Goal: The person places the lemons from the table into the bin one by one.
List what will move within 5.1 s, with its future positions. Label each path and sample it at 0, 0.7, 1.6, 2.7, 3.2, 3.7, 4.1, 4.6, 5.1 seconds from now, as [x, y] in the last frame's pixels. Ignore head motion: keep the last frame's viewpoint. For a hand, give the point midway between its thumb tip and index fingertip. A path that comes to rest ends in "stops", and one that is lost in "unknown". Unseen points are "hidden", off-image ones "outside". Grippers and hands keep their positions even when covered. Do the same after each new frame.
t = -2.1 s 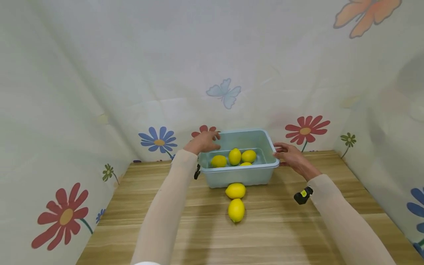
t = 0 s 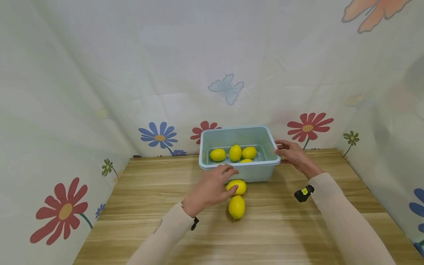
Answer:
yellow lemon: [237, 208] [238, 207] [236, 213] [233, 204] [228, 191] [224, 173] [225, 160] [225, 148] [224, 141]
left hand: [233, 179] [240, 202] [236, 213] [233, 207] [229, 192] [226, 175] [226, 162] [227, 150] [227, 145]

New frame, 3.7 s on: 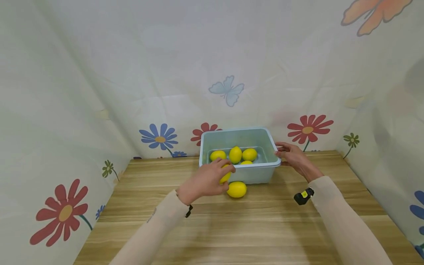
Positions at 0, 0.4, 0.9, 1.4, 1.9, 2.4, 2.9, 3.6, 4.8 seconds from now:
yellow lemon: [225, 174] [225, 161] [225, 150] [225, 143] [221, 140] [219, 146] [218, 149] [218, 166] [218, 166]
left hand: [226, 176] [226, 164] [227, 152] [227, 146] [224, 144] [222, 147] [221, 148] [222, 149] [226, 152]

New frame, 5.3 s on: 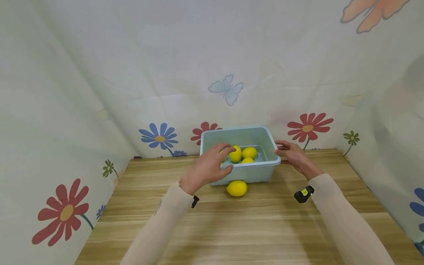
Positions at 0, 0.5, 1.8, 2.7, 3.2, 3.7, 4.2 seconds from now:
yellow lemon: [237, 188] [237, 188] [238, 188] [242, 195] [241, 201] stops
left hand: [229, 158] [232, 169] [237, 191] [239, 194] [240, 200] [240, 206] [240, 205]

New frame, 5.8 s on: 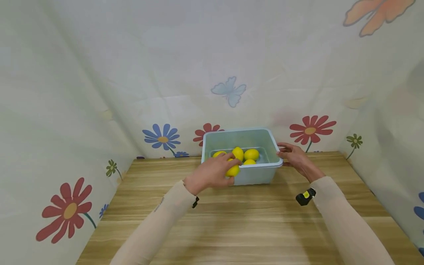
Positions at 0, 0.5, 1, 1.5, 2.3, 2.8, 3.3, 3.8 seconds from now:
yellow lemon: [232, 169] [232, 155] [233, 144] [229, 139] [227, 141] [225, 141] [230, 163] [230, 163]
left hand: [232, 170] [233, 157] [233, 147] [229, 141] [228, 142] [226, 143] stops

